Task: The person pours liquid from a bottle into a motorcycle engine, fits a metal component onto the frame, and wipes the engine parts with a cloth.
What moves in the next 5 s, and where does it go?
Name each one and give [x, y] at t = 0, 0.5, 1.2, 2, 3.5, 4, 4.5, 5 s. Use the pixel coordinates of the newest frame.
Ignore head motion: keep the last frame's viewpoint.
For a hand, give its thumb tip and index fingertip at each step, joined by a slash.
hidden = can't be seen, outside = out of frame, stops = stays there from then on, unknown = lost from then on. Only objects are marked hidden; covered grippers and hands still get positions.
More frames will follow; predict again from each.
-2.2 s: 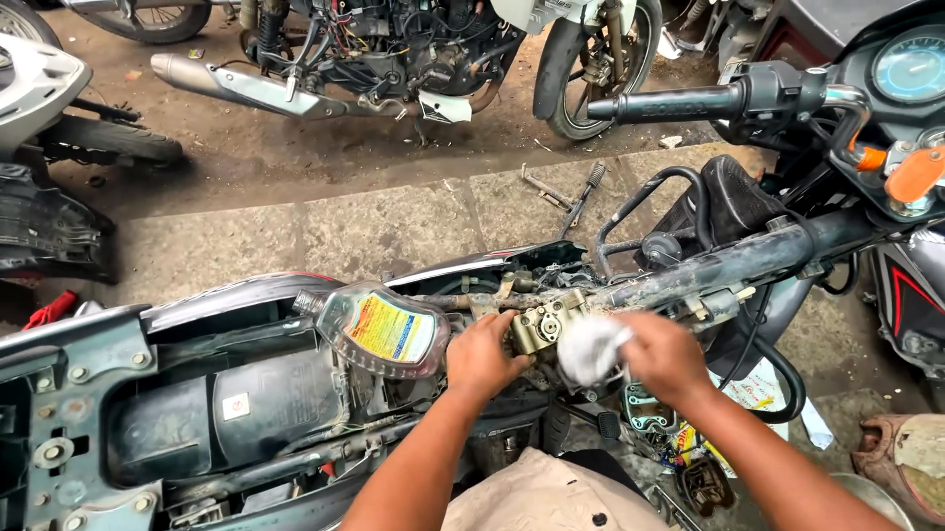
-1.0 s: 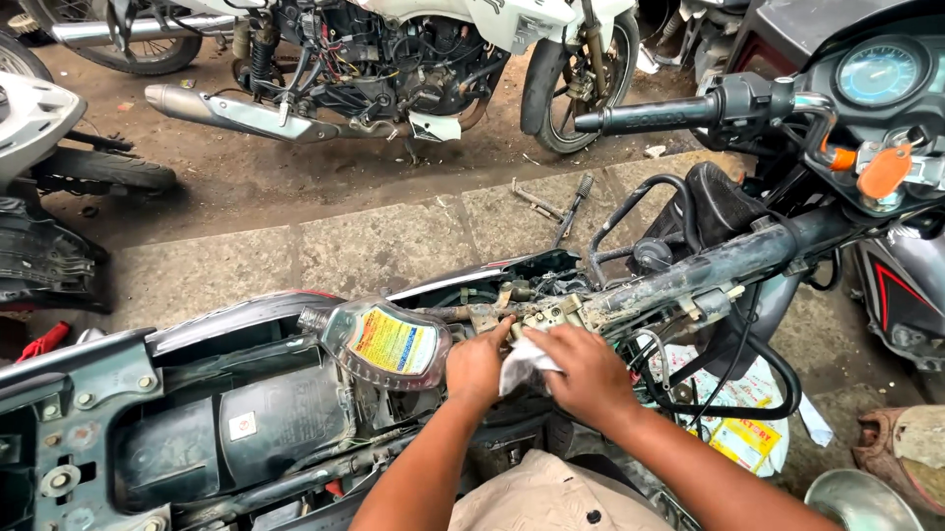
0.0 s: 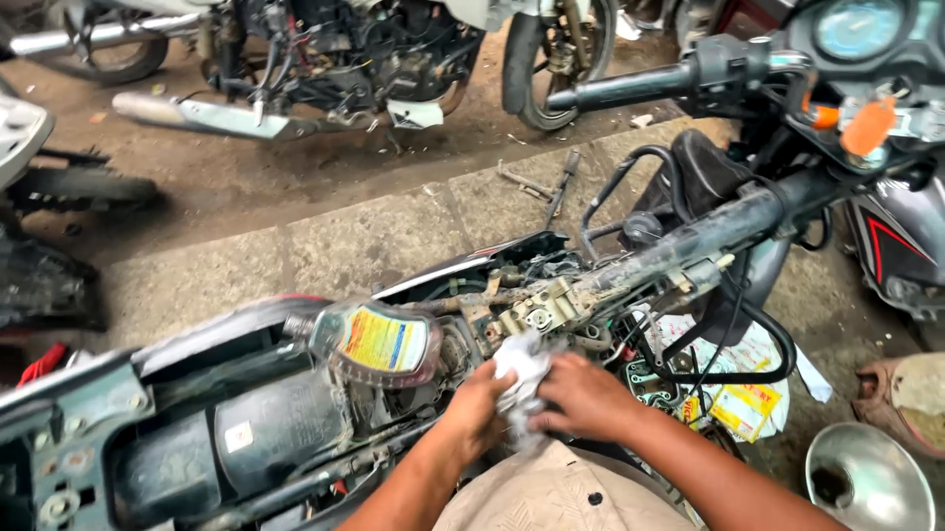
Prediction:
white cloth rag: [521, 378] [502, 279] [509, 306] [501, 298] [553, 375] [570, 299] [585, 349] [549, 313]
left hand: [513, 367]/[523, 354] [495, 293]/[483, 277] [528, 321]/[506, 322] [523, 315]/[502, 309] [558, 367]/[542, 354] [559, 340]/[521, 288] [517, 324]/[513, 292] [521, 330]/[516, 294]
right hand: [536, 415]/[538, 386] [548, 346]/[536, 291] [556, 341]/[545, 287] [552, 337]/[544, 285] [592, 400]/[571, 334] [575, 321]/[552, 278] [596, 334]/[572, 335] [570, 327]/[540, 290]

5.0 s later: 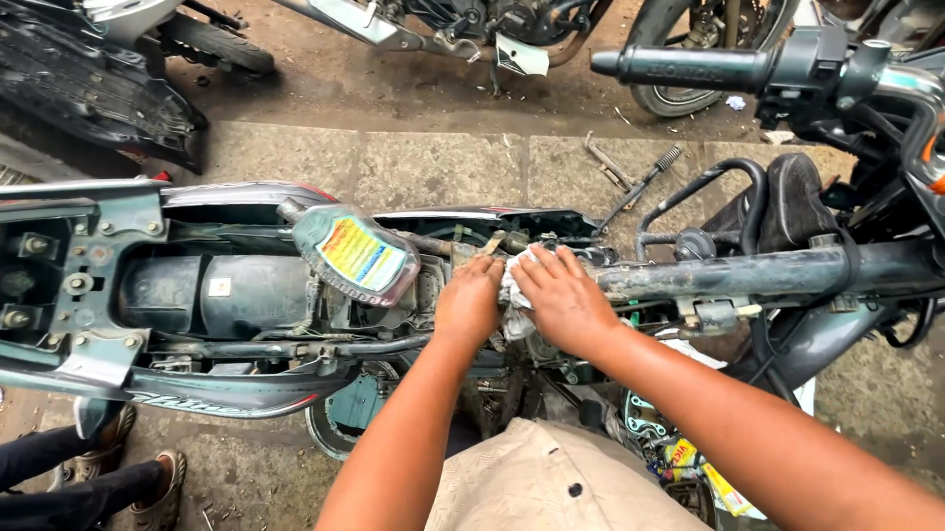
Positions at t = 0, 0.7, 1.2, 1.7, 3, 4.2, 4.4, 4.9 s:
white cloth rag: [517, 291] [527, 360] [525, 300] [575, 256] [574, 360] [492, 302] [514, 306] [538, 340]
metal engine cylinder head: [505, 296] [523, 287] [510, 297] [512, 290] [510, 290] [520, 283] [536, 276] [527, 278]
left hand: [491, 299]/[499, 263] [494, 300]/[498, 263] [493, 312]/[497, 270] [475, 298]/[486, 266] [503, 330]/[481, 268] [487, 312]/[491, 300] [505, 322]/[513, 305] [527, 347]/[527, 328]
right hand: [533, 312]/[516, 265] [548, 344]/[533, 326] [533, 296]/[527, 265] [575, 254]/[584, 231] [585, 358]/[574, 346] [520, 310]/[529, 256] [534, 303]/[548, 251] [532, 307]/[544, 254]

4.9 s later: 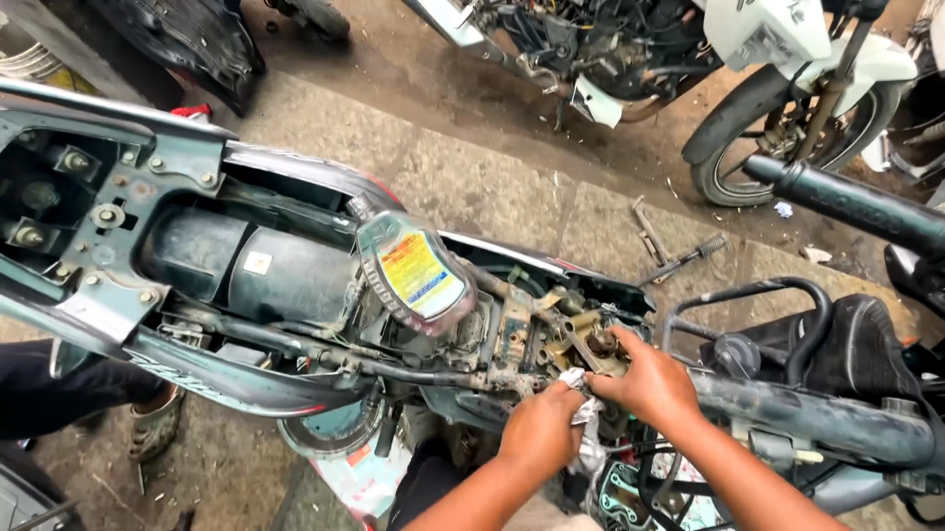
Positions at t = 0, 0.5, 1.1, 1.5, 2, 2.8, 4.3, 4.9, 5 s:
white cloth rag: [583, 416] [549, 330] [600, 449] [569, 424] [527, 390] [504, 351] [639, 400] [582, 450] [572, 432]
metal engine cylinder head: [588, 345] [595, 349] [586, 358] [588, 353] [587, 362] [587, 361] [615, 458] [625, 459] [627, 457]
left hand: [570, 420]/[574, 398] [555, 379]/[556, 371] [575, 463]/[589, 455] [589, 445]/[607, 424] [515, 421]/[527, 383] [481, 359]/[479, 347] [637, 449]/[624, 397] [622, 462]/[609, 452] [603, 451]/[588, 445]
right hand: [587, 378]/[611, 325] [589, 384]/[610, 328] [587, 382]/[610, 325] [588, 372]/[614, 330] [588, 365]/[613, 330] [604, 352]/[602, 337] [661, 454]/[633, 422] [667, 478]/[646, 424] [666, 476]/[650, 423]

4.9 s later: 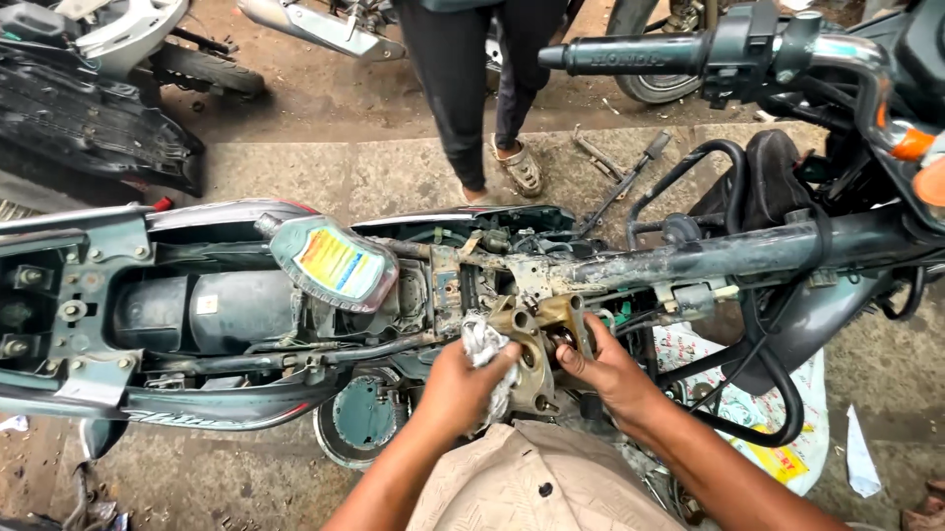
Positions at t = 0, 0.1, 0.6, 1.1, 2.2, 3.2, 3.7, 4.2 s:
white cloth rag: [487, 354] [477, 344] [504, 377] [569, 328] [415, 319] [467, 256] [492, 304] [481, 300]
metal engine cylinder head: [537, 351] [540, 349] [526, 341] [509, 317] [496, 277] [477, 299] [482, 271] [479, 271]
left hand: [518, 350]/[516, 349] [502, 348]/[499, 351] [502, 395]/[501, 386] [536, 360]/[550, 323] [430, 333]/[418, 319] [492, 321]/[457, 291] [492, 321]/[473, 300] [485, 316]/[470, 293]
right hand: [561, 350]/[559, 317] [563, 349]/[562, 316] [529, 370]/[565, 316] [525, 367]/[534, 321] [499, 297]/[527, 269] [492, 268]/[479, 246] [503, 305]/[488, 305] [503, 304]/[489, 303]

